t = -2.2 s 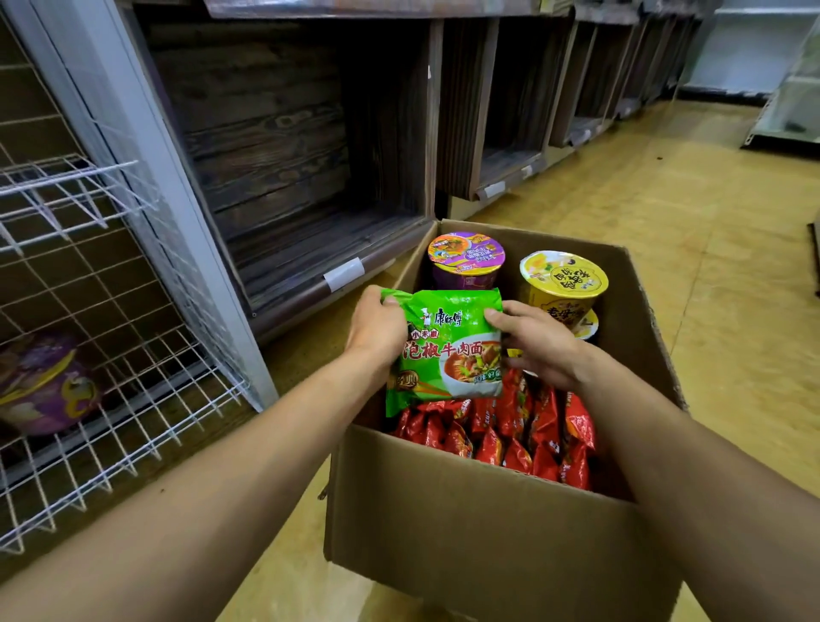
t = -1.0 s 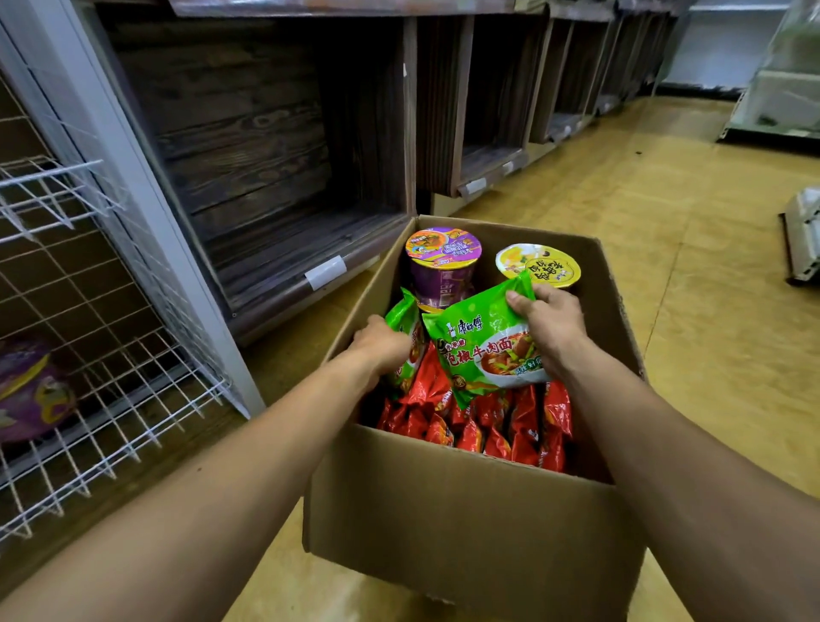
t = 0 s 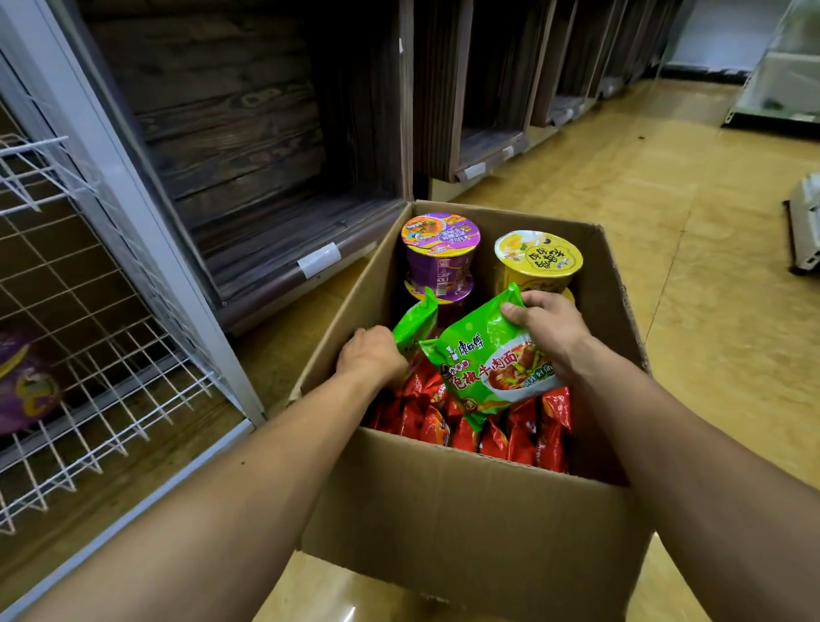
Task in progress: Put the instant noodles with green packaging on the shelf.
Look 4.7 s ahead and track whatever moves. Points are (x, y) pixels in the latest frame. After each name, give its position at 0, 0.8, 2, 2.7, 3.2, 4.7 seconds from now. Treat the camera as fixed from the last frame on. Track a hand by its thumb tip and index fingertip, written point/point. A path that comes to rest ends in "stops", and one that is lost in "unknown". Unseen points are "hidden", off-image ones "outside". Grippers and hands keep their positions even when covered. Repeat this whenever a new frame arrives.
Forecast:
green noodle packet: (493, 358) (476, 334) (459, 304) (408, 276) (344, 257) outside
green noodle packet: (415, 326) (436, 280) hidden hidden hidden hidden
left hand: (396, 357)/(381, 348) (401, 279)/(409, 288) (450, 278)/(418, 252) (359, 239)/(349, 231) (253, 209)/(251, 212) unknown
right hand: (498, 308)/(499, 305) (491, 275)/(494, 275) (494, 253)/(497, 258) (423, 227)/(413, 228) (329, 202)/(327, 204) outside

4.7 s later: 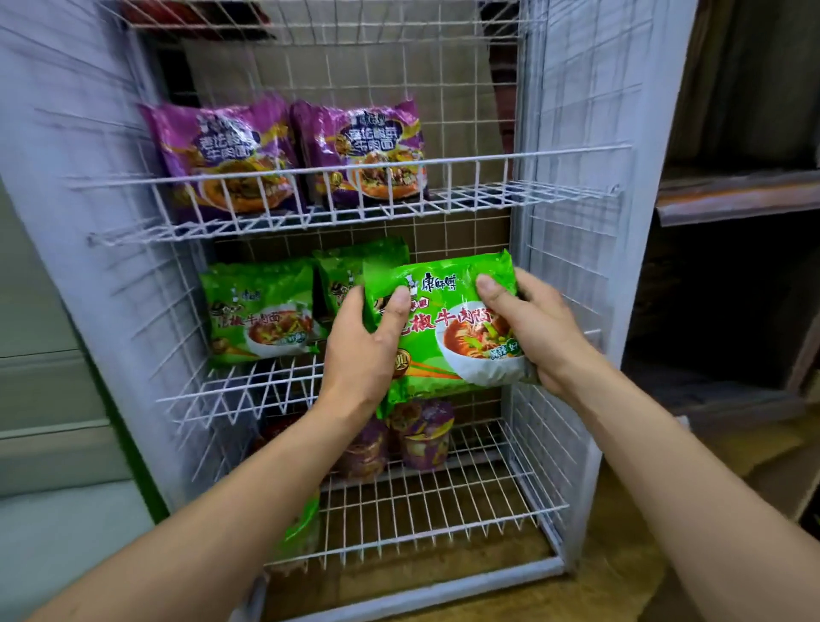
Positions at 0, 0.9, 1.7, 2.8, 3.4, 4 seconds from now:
green noodle packet: (445, 326) (376, 308) (400, 313) (382, 305) (368, 303) (368, 303)
left hand: (409, 280)/(397, 281) (317, 267)/(303, 275) (343, 289)/(317, 278) (365, 301)/(311, 276) (593, 349)/(586, 309) outside
right hand: (474, 277)/(468, 282) (374, 266)/(373, 263) (394, 292)/(391, 276) (424, 310)/(433, 291) (597, 339)/(594, 314) outside

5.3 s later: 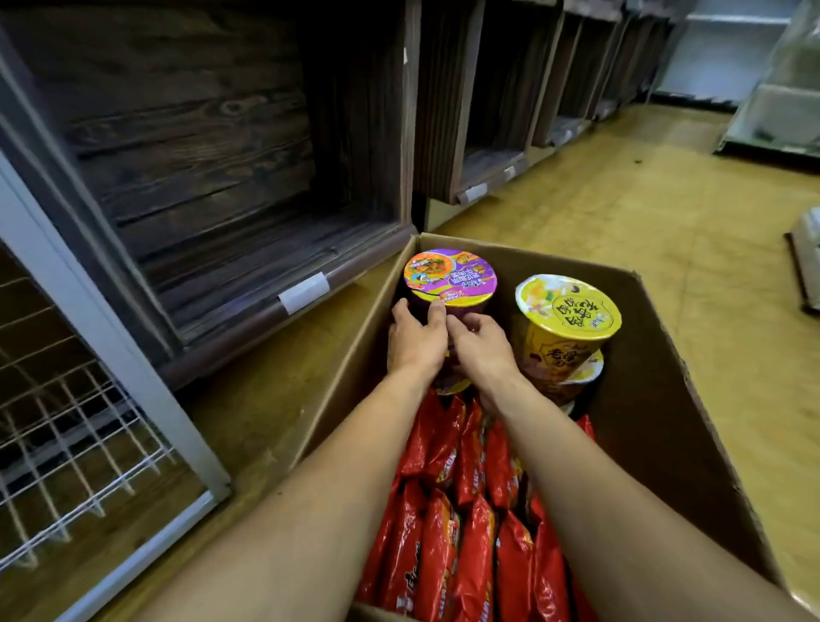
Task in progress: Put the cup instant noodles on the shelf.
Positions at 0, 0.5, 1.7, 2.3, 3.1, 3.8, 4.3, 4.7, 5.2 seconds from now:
purple noodle cup: (450, 290) (450, 288) (359, 214) (161, 344) (29, 443) outside outside outside outside
left hand: (436, 297)/(402, 296) (443, 290)/(406, 291) (354, 236)/(294, 233) (51, 321)/(90, 321) outside outside outside outside outside
right hand: (436, 312)/(451, 321) (445, 290)/(485, 300) (382, 229)/(427, 215) (149, 344)/(215, 309) outside/(59, 408) outside outside outside outside

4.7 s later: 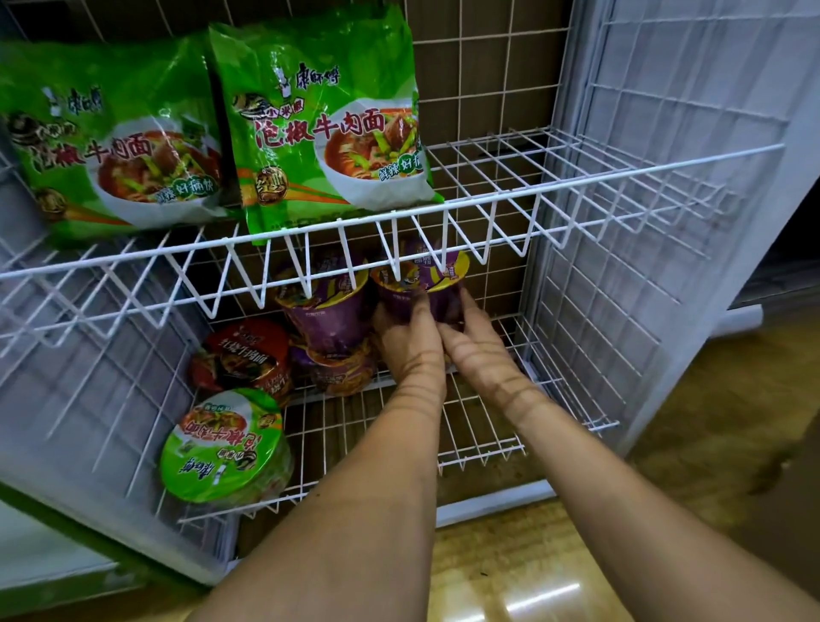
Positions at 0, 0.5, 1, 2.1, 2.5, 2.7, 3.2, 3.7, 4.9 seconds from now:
left hand: (423, 285)/(390, 290) (419, 306)/(419, 317) (520, 296)/(528, 318) outside outside outside outside outside outside
right hand: (417, 318)/(436, 280) (435, 335)/(448, 303) (525, 323)/(516, 320) outside outside outside outside outside outside

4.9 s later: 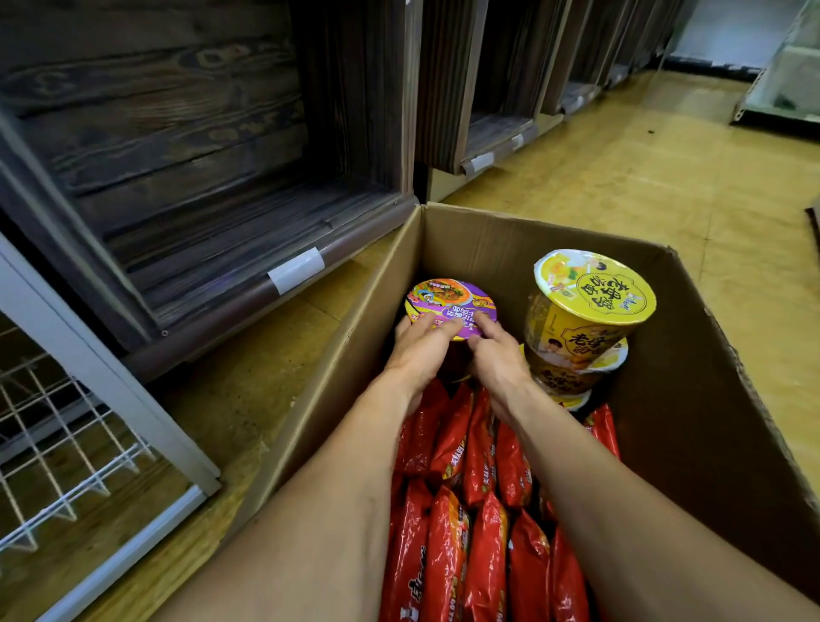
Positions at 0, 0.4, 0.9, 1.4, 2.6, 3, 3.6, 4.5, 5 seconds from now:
purple noodle cup: (450, 318) (458, 307) (456, 268) (427, 238) (32, 386) (19, 410) outside outside (11, 408)
left hand: (458, 317)/(434, 309) (451, 315)/(443, 298) (447, 279)/(425, 248) (389, 203)/(345, 190) outside outside outside outside outside
right hand: (462, 337)/(470, 313) (470, 308)/(517, 297) (474, 269)/(512, 252) (457, 199)/(489, 186) (44, 356)/(104, 310) outside/(60, 335) outside outside outside/(18, 392)

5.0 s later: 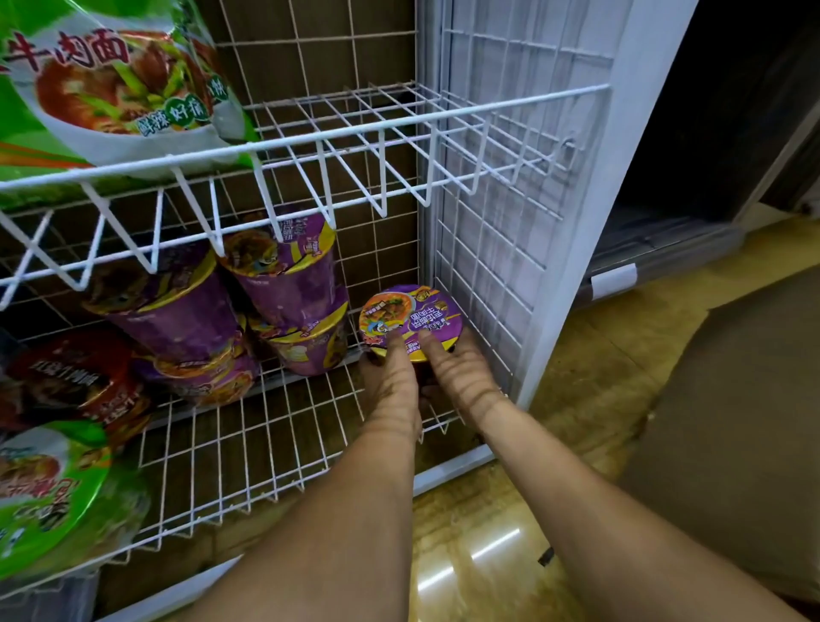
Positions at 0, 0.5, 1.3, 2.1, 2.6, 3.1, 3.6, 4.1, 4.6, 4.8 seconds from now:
purple noodle cup: (411, 331) (401, 304) (390, 295) (390, 295) (390, 295) (390, 295) (390, 295) hidden hidden hidden
purple noodle cup: outside outside outside outside outside outside outside (801, 420) (801, 421) outside
left hand: (396, 320)/(378, 343) (398, 318)/(374, 331) (400, 294)/(411, 311) (665, 315)/(639, 324) outside outside outside/(801, 409) (809, 444)/(767, 412) (800, 433)/(768, 411) outside/(793, 402)
right hand: (409, 326)/(431, 322) (407, 330)/(420, 307) (421, 339)/(431, 315) (648, 318)/(622, 342) outside outside outside outside (817, 452)/outside outside

